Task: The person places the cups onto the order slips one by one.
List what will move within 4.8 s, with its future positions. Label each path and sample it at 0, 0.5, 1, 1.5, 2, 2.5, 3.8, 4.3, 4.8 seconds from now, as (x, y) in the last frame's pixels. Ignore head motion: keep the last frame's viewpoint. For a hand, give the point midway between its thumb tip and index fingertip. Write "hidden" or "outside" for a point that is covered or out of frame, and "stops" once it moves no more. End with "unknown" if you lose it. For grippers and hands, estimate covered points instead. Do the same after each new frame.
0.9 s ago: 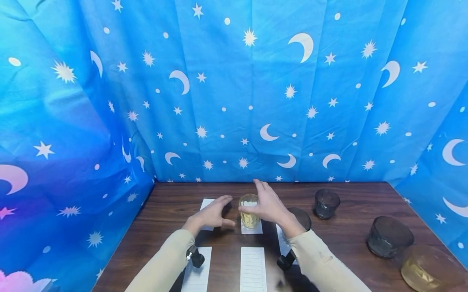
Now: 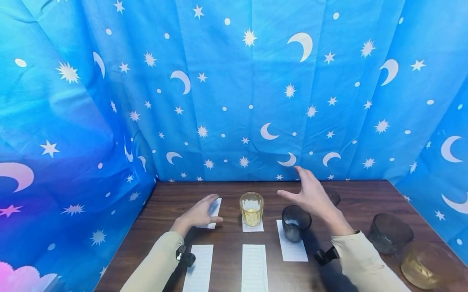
dark gray glass cup: (333, 198) (333, 198) (333, 198) (333, 198) (333, 198) (333, 198) (321, 202) stops
left hand: (224, 206) (220, 207) (218, 208) (213, 209) (211, 213) stops
right hand: (290, 178) (312, 182) (325, 183) unknown

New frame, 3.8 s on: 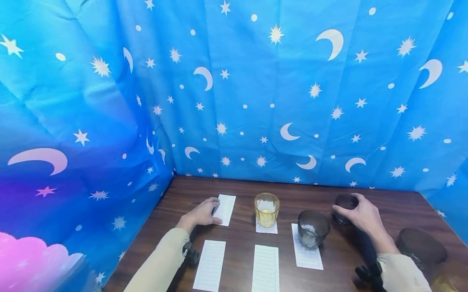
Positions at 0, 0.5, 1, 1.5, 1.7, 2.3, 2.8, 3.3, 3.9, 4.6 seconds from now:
dark gray glass cup: (344, 209) (345, 210) (347, 210) (348, 204) (347, 203) (345, 195) (341, 189) (322, 184) (298, 181) (273, 178)
right hand: (346, 199) (347, 200) (348, 199) (345, 194) (344, 192) (340, 186) (333, 180) (315, 176) (293, 173) (271, 172)

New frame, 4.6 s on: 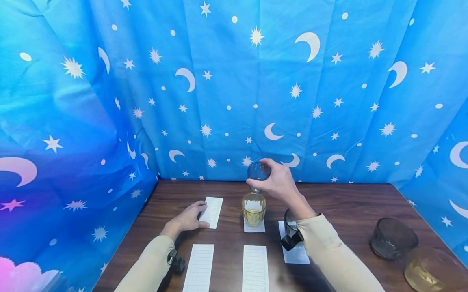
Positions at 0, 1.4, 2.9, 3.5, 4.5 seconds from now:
dark gray glass cup: (258, 178) (232, 186) (219, 197) (217, 200) (214, 204)
right hand: (257, 172) (230, 180) (218, 191) (217, 194) (214, 198)

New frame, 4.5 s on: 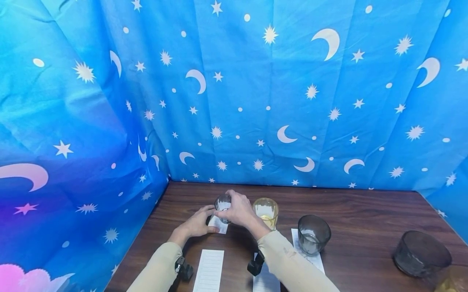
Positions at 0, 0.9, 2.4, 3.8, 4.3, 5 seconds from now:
right hand: (224, 203) (222, 206) (220, 208) (221, 201) (229, 193) (261, 181)

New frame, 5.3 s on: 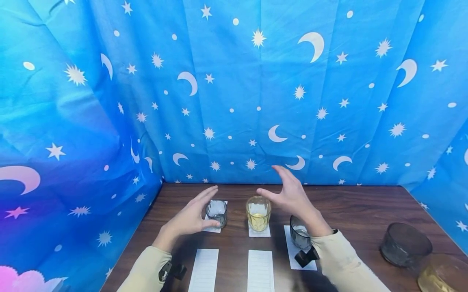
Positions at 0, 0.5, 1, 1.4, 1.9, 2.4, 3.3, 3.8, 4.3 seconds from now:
left hand: (223, 205) (238, 220) (247, 236) (252, 249) (255, 259) (259, 267) (259, 270) stops
right hand: (268, 178) (298, 176) (323, 176) (339, 179) (360, 184) (375, 192) (395, 212) (401, 220) (398, 226)

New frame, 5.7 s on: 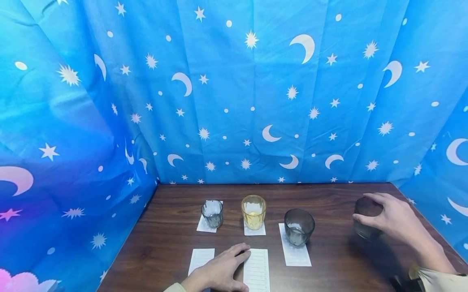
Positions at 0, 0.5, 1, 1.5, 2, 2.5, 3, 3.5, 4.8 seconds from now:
dark gray glass cup: (369, 217) (356, 208) (341, 199) (317, 197) (292, 204) (275, 210) (267, 220) (260, 232) (254, 249)
right hand: (361, 206) (348, 197) (333, 189) (309, 188) (284, 196) (267, 205) (260, 215) (253, 226) (248, 243)

